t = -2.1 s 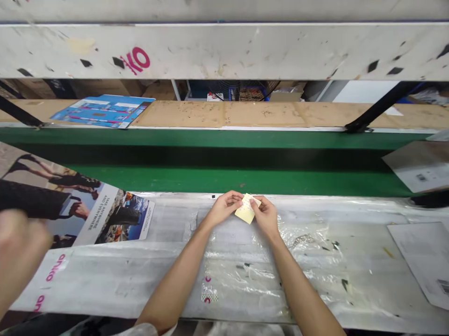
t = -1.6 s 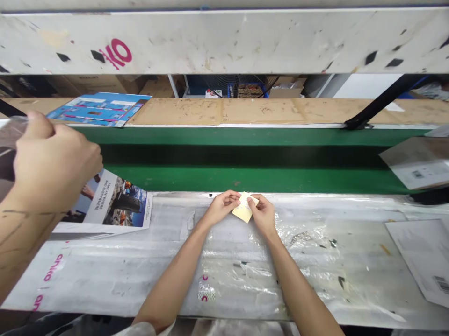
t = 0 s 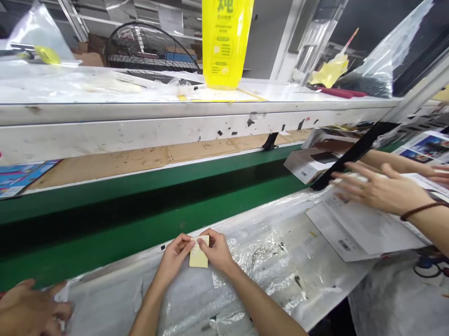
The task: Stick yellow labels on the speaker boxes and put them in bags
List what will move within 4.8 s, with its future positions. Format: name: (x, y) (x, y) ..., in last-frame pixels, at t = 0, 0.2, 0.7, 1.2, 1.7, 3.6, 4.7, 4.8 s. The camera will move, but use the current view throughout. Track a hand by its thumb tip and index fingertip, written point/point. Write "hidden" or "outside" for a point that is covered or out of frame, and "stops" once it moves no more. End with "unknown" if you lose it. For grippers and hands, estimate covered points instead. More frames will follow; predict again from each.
small yellow label sheet: (199, 252) (200, 252) (200, 252) (200, 252) (195, 251) (116, 228) hidden hidden
white speaker box: (310, 163) (310, 163) (310, 163) (310, 163) (310, 163) (163, 298) (232, 242) (230, 251)
left hand: (195, 241)/(192, 245) (194, 240)/(191, 245) (194, 241)/(187, 248) (195, 240)/(195, 237) (190, 238)/(192, 236) (116, 216)/(118, 215) unknown
right hand: (197, 241)/(199, 242) (198, 239)/(201, 240) (198, 239)/(201, 242) (198, 239)/(201, 242) (232, 191)/(234, 187) unknown

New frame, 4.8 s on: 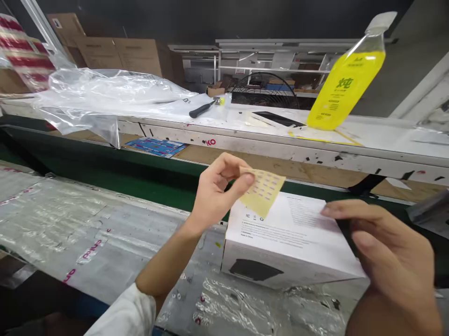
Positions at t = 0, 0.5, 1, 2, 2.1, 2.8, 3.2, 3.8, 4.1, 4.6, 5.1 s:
small yellow label sheet: (262, 191) (283, 180) (281, 179) (191, 200) (194, 200) (184, 139) (179, 114) (165, 95) (161, 107) hidden hidden
clear plastic bag: hidden hidden hidden hidden hidden hidden hidden (183, 86) (183, 98) (176, 104) (173, 97)
black-handled tool with yellow tip: (205, 108) (205, 108) (205, 108) (205, 108) (205, 108) (205, 108) (220, 113) (210, 118) (207, 116) stops
left hand: (253, 176)/(247, 174) (282, 181)/(270, 193) (285, 179)/(272, 193) (201, 188)/(201, 197) (202, 190)/(201, 198) (188, 108)/(187, 109) (191, 104)/(186, 107) (169, 73)/(167, 78) (172, 97)/(173, 104) (167, 77)/(166, 87) (157, 83)/(151, 82)
right hand: (351, 229)/(333, 218) (301, 187)/(312, 179) (291, 191)/(285, 187) (240, 228)/(239, 236) (239, 229)/(239, 236) (196, 82)/(199, 89) (194, 101)/(201, 100) (195, 112)/(201, 106) (196, 99)/(180, 83) (183, 98)/(186, 89) (176, 64)/(183, 59)

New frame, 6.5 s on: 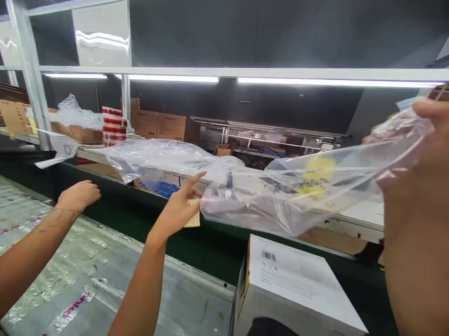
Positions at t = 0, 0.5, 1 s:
small yellow label sheet: (192, 217) (205, 263) outside
clear plastic bag: (302, 191) (269, 322) outside
left hand: (206, 201)/(206, 175) (179, 245)/(183, 239) outside

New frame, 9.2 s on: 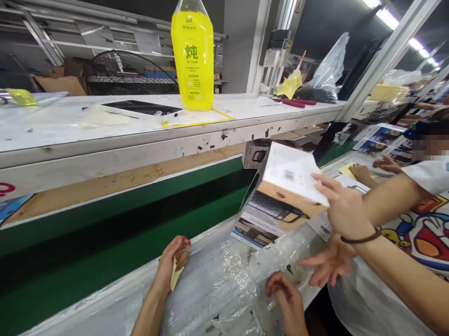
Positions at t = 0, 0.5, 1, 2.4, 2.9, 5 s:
small yellow label sheet: (175, 274) (247, 226) hidden (128, 195) (120, 200) hidden
white speaker box: (281, 196) (254, 188) (215, 229) outside outside (148, 298)
left hand: (184, 237)/(189, 241) (264, 220)/(223, 192) unknown

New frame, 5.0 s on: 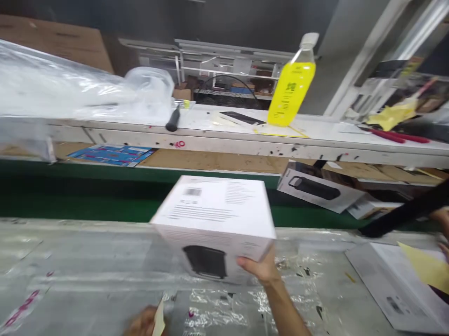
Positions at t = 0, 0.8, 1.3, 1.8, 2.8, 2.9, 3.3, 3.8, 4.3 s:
small yellow label sheet: hidden hidden hidden (232, 226) (224, 195) (224, 196) (196, 202) (223, 195) (260, 185)
white speaker box: (216, 227) (74, 204) stops
white speaker box: (319, 187) (319, 187) (314, 186) (285, 181) (239, 188) (239, 188) (243, 196) (274, 214) (270, 236)
right hand: (234, 259)/(250, 215) (176, 216)/(181, 184) (354, 177)/(361, 179) (319, 176)/(325, 179) (264, 190)/(253, 190) (262, 191)/(251, 191) (280, 226)/(265, 193) (334, 232)/(309, 195) (279, 200)/(290, 195)

